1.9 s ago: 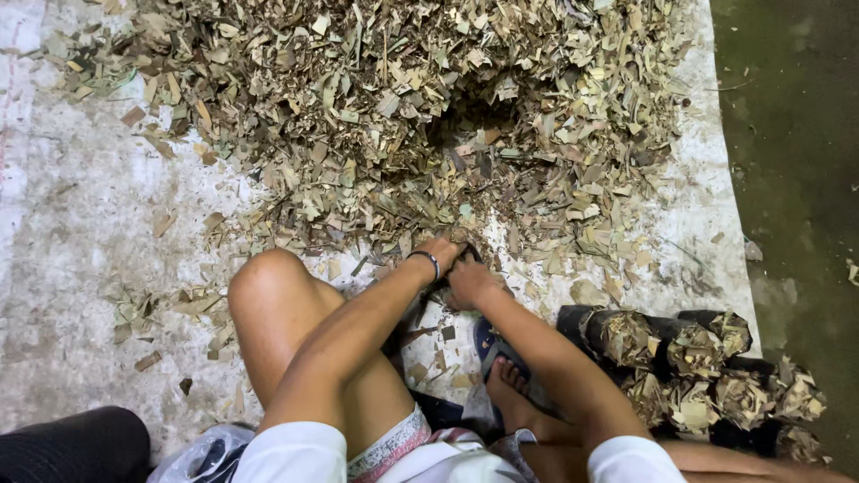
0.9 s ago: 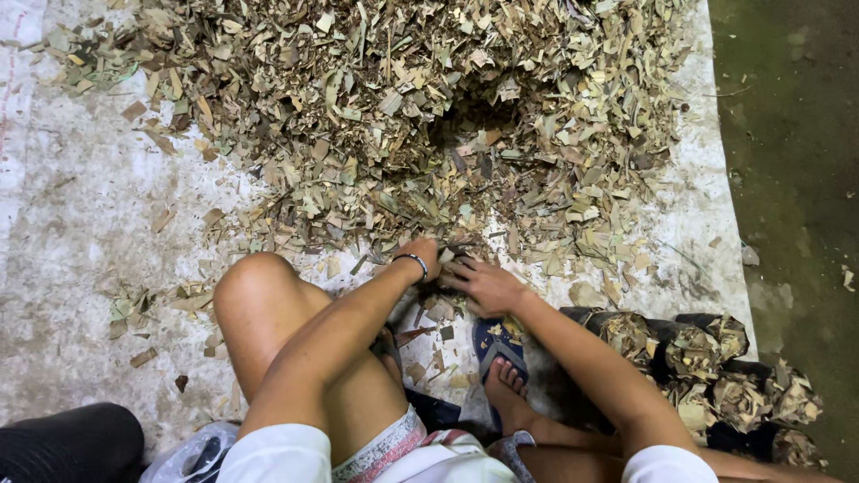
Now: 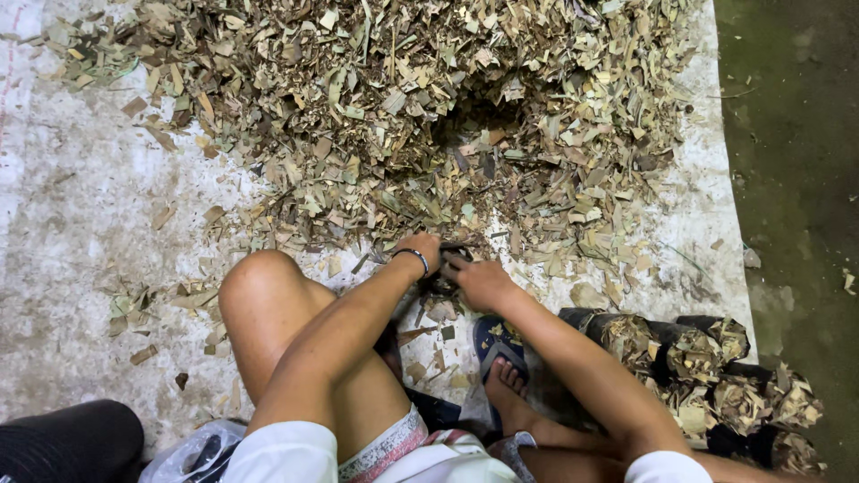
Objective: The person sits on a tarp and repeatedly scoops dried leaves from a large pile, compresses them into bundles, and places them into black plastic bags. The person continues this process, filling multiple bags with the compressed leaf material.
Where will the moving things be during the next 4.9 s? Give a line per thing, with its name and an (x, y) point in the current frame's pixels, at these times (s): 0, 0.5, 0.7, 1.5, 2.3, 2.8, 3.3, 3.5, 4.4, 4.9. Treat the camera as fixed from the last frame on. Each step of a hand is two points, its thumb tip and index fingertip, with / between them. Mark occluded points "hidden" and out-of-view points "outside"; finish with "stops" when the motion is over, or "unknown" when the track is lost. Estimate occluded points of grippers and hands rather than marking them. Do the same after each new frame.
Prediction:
left hand: (432, 256)/(432, 250) (448, 255)/(439, 244) (441, 262)/(431, 248) (440, 251)/(433, 247) (443, 257)/(432, 252) (443, 263)/(438, 258) (427, 253)/(429, 244) (434, 254)/(447, 241) (440, 265)/(449, 245) (439, 277)/(449, 242)
right hand: (468, 293)/(448, 269) (452, 288)/(459, 266) (456, 278)/(459, 256) (453, 294)/(450, 277) (466, 292)/(450, 270) (464, 311)/(451, 281) (453, 299)/(437, 273) (464, 291)/(450, 269) (472, 293)/(460, 285) (469, 275)/(484, 250)

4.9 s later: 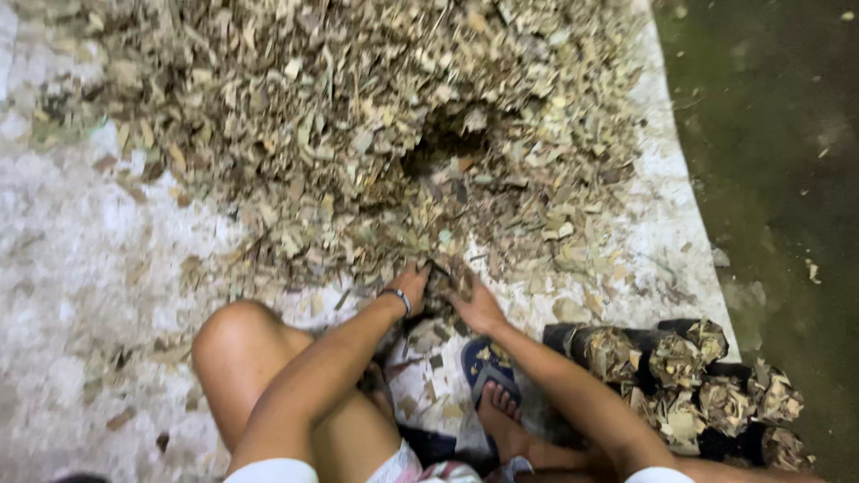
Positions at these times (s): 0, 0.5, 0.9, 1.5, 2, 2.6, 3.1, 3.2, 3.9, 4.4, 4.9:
left hand: (420, 300)/(427, 264) (437, 287)/(430, 265) (441, 296)/(444, 282) (432, 297)/(439, 279) (426, 304)/(442, 278) stops
right hand: (448, 295)/(461, 269) (506, 249)/(546, 254) (469, 244)/(505, 244) (474, 278)/(477, 256) (438, 237)/(480, 217) (424, 255)/(471, 229) (438, 247)/(421, 220) (455, 242)/(440, 211) (432, 265)/(427, 216) (454, 266)/(442, 216) (448, 260)/(420, 229)

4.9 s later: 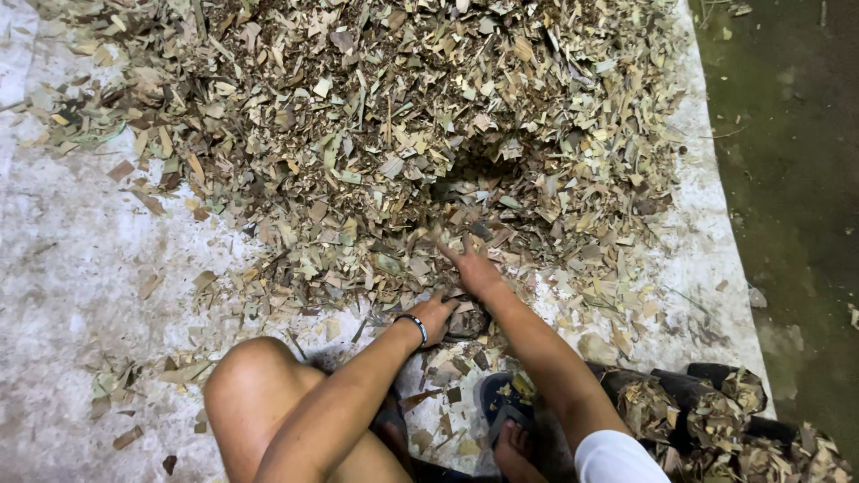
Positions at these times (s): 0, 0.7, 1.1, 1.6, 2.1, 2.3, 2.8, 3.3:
small black plastic bag: (466, 319) (464, 320) (466, 319) (468, 317) (462, 312) (460, 312) (449, 314) (443, 318)
handful of dried leaves: hidden hidden hidden hidden (462, 237) (468, 245) (458, 299) (444, 307)
left hand: (441, 325)/(457, 301) (440, 327)/(456, 303) (441, 326)/(458, 300) (441, 324)/(459, 302) (437, 316)/(457, 296) (433, 310)/(452, 294) (435, 309)/(440, 302) (424, 306)/(430, 298)
right hand: (464, 279)/(437, 244) (479, 274)/(445, 254) (481, 274)/(466, 263) (432, 255)/(444, 192) (467, 260)/(451, 243) (483, 254)/(482, 229) (443, 318)/(463, 279) (465, 338)/(444, 313)

